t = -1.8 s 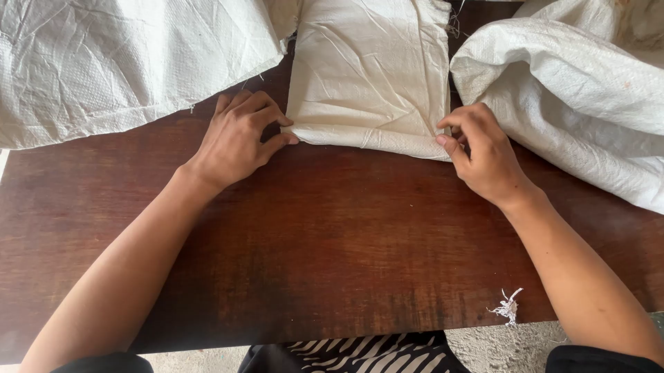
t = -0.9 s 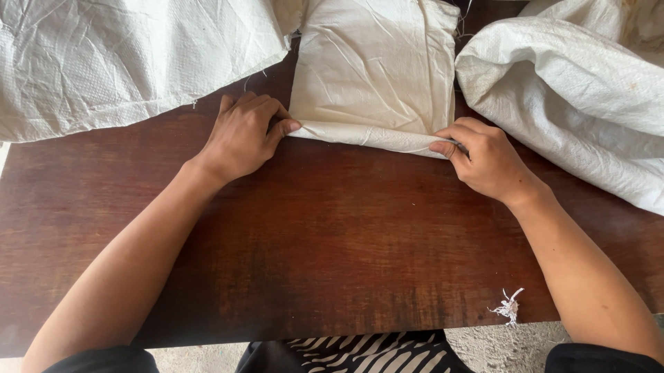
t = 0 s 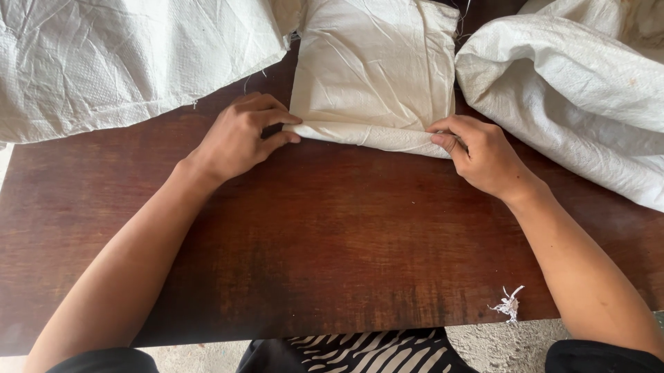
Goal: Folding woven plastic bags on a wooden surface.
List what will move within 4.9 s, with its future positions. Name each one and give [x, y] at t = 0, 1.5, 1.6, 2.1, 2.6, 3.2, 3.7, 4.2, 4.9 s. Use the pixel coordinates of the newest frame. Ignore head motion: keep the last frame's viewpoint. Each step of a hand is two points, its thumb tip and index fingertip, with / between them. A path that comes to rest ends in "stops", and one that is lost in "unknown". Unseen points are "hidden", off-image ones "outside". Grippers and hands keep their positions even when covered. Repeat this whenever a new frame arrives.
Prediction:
left hand: [297, 139]/[297, 123] [288, 114]/[282, 114] [298, 127]/[283, 113] [293, 127]/[289, 109] [288, 121]/[284, 121] [293, 113]/[275, 123] [294, 114]/[274, 115] [301, 134]/[289, 112] [301, 132]/[292, 119]
right hand: [433, 139]/[431, 131] [423, 155]/[431, 138] [424, 153]/[432, 137] [436, 131]/[437, 124] [426, 147]/[433, 130] [428, 140]/[435, 122] [431, 139]/[432, 127] [435, 133]/[439, 126] [436, 132]/[437, 128]

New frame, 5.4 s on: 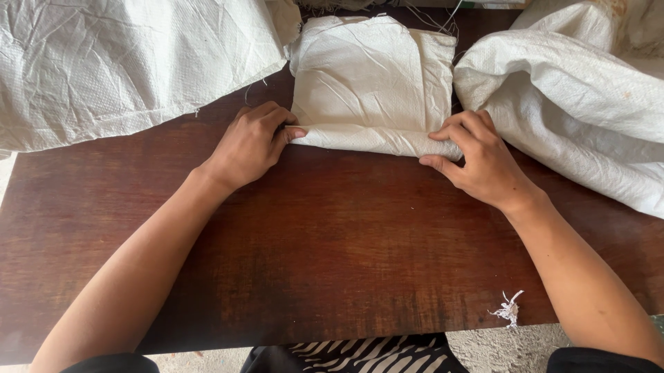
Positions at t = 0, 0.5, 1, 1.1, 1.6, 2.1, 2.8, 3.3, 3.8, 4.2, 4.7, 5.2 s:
small white woven bag: [371, 95] [367, 100] [367, 104] [366, 108] [368, 108] [368, 105] [367, 103] [366, 113] [366, 111] [368, 110] [369, 113] [369, 123]
left hand: [302, 133]/[292, 126] [297, 127]/[288, 130] [304, 140]/[296, 135] [308, 155]/[295, 140] [311, 158]/[289, 140] [307, 156]/[295, 136] [300, 154]/[284, 134] [295, 141]/[285, 135] [296, 134]/[282, 125] [297, 152]/[282, 119] [297, 136]/[282, 124] [294, 127]/[279, 133]
right hand: [422, 166]/[433, 143] [427, 149]/[430, 134] [430, 144]/[426, 134] [432, 144]/[426, 135] [430, 139]/[425, 132] [431, 136]/[433, 126] [420, 152]/[428, 122] [427, 140]/[432, 124] [430, 136]/[433, 126] [419, 158]/[432, 120] [425, 143]/[437, 111] [417, 162]/[435, 120]

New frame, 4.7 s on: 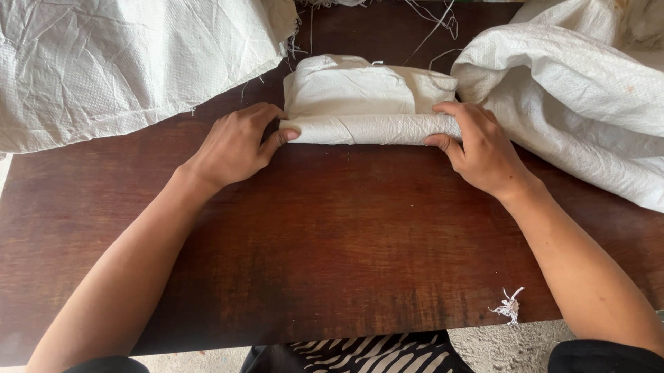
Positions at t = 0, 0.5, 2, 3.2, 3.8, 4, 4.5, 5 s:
small white woven bag: [368, 112] [369, 122] [371, 129] [370, 139] [373, 155] stops
left hand: [296, 135]/[281, 123] [293, 125]/[278, 132] [299, 130]/[282, 123] [315, 154]/[293, 116] [317, 167]/[290, 157] [316, 166]/[287, 160] [316, 164]/[290, 158] [316, 165]/[291, 155]
right hand: [425, 141]/[436, 110] [417, 161]/[435, 118] [415, 165]/[437, 116] [419, 152]/[425, 128] [426, 146]/[424, 134] [430, 144]/[409, 127] [428, 149]/[401, 140] [412, 147]/[400, 144]

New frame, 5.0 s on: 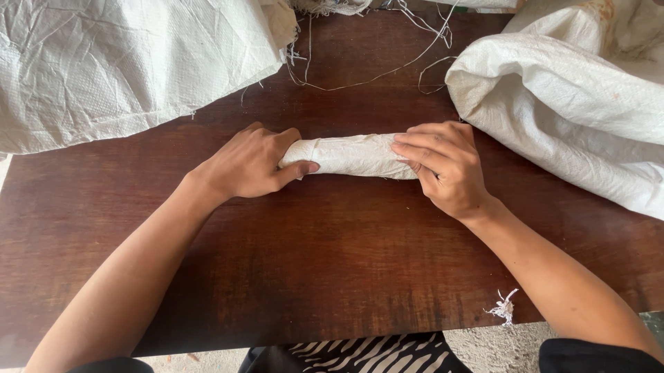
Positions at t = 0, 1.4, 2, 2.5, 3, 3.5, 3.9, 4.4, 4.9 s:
left hand: [312, 167]/[287, 157] [316, 159]/[307, 126] [315, 180]/[310, 138] [318, 180]/[315, 134] [321, 182]/[316, 127] [315, 173]/[310, 128] [315, 173]/[311, 128] [318, 177]/[313, 129] [316, 178]/[316, 123]
right hand: [407, 151]/[396, 148] [394, 178]/[394, 146] [402, 175]/[399, 152] [400, 170]/[399, 148] [400, 170]/[401, 149] [401, 182]/[402, 150] [397, 206]/[398, 145] [396, 199]/[398, 149] [412, 207]/[403, 150]

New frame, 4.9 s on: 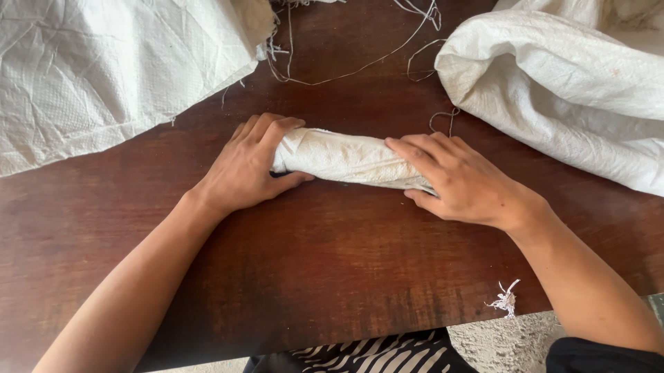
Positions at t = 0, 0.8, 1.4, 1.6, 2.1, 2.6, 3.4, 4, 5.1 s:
small white woven bag: [357, 160] [627, 215] [630, 206] [644, 204] hidden hidden hidden hidden hidden
large stained white woven sack: [565, 75] [565, 75] [565, 75] outside outside outside [541, 74] stops
wrinkled white woven bag: [106, 70] [106, 70] [106, 70] [106, 70] [106, 70] [106, 70] [106, 70] [106, 70] [273, 140]
left hand: [305, 176]/[299, 120] [421, 125]/[435, 47] [601, 57]/outside [556, 82]/[637, 36] outside [612, 96]/outside [339, 121]/[353, 51] [162, 109]/[162, 37] [189, 148]/[198, 139]
right hand: [406, 197]/[390, 139] [644, 270]/[655, 215] outside/[661, 207] outside [636, 77]/[622, 61] [587, 38]/[573, 42] [530, 131]/[544, 144] [387, 203]/[390, 148] [407, 158]/[388, 146]

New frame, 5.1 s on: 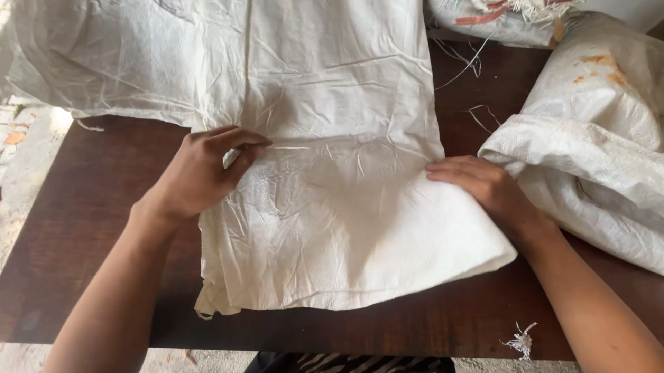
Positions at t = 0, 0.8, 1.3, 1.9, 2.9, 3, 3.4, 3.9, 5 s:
wrinkled white woven bag: [327, 150] [333, 146] [353, 102] [350, 107] [338, 111] [338, 112] [341, 113] [338, 123] [342, 197]
left hand: [257, 143]/[266, 138] [257, 138]/[263, 134] [172, 107]/[239, 100] [256, 143]/[227, 92] [203, 93]/[207, 83] [204, 89]/[207, 88] [216, 128]/[214, 111] [237, 131]/[220, 95] [249, 173]/[245, 140]
right hand: [447, 189]/[431, 175] [446, 175]/[450, 168] [471, 128]/[475, 158] [462, 135]/[480, 115] [459, 149]/[458, 139] [459, 150]/[457, 139] [457, 151]/[457, 141] [461, 151]/[458, 141] [434, 205]/[445, 141]

